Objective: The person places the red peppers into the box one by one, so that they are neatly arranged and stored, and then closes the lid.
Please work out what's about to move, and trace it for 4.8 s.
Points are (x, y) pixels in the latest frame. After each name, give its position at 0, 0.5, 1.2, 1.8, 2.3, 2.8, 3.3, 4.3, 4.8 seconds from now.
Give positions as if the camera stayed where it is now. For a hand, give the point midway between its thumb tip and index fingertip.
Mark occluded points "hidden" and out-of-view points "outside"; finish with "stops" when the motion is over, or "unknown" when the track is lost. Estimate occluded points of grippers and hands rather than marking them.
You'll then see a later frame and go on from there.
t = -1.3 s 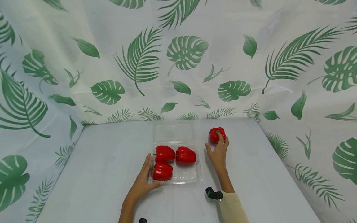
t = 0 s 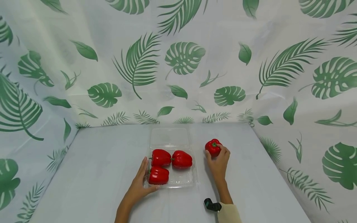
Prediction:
red bell pepper: (213, 147) (213, 149) (211, 150) (197, 156) (191, 162) (187, 167) (187, 170) (186, 173) (185, 174)
right hand: (218, 148) (218, 149) (217, 146) (203, 155) (194, 161) (190, 167) (189, 171) stops

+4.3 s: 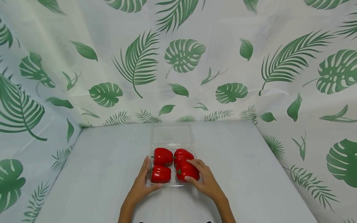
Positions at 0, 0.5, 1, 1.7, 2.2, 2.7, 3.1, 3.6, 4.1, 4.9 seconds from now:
right hand: (192, 168) (190, 168) (191, 169) (189, 169) (187, 169) (186, 170) (185, 171) (186, 171) (185, 170) (190, 167)

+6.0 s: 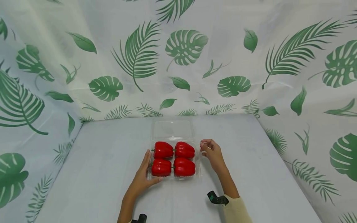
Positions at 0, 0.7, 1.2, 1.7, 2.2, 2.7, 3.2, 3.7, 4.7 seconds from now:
clear plastic hinged box lid: (172, 129) (172, 129) (172, 129) (173, 122) (174, 121) (175, 131) (174, 151) (174, 158) (174, 158)
right hand: (206, 142) (201, 132) (201, 133) (202, 132) (202, 133) (204, 138) (206, 142) (205, 144) (210, 174)

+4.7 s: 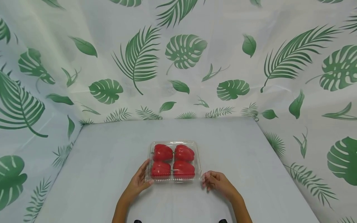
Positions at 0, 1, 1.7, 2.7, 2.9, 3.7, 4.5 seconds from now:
left hand: (157, 169) (157, 170) (156, 168) (154, 169) (154, 170) (156, 178) (155, 178)
right hand: (209, 177) (206, 181) (206, 178) (205, 157) stops

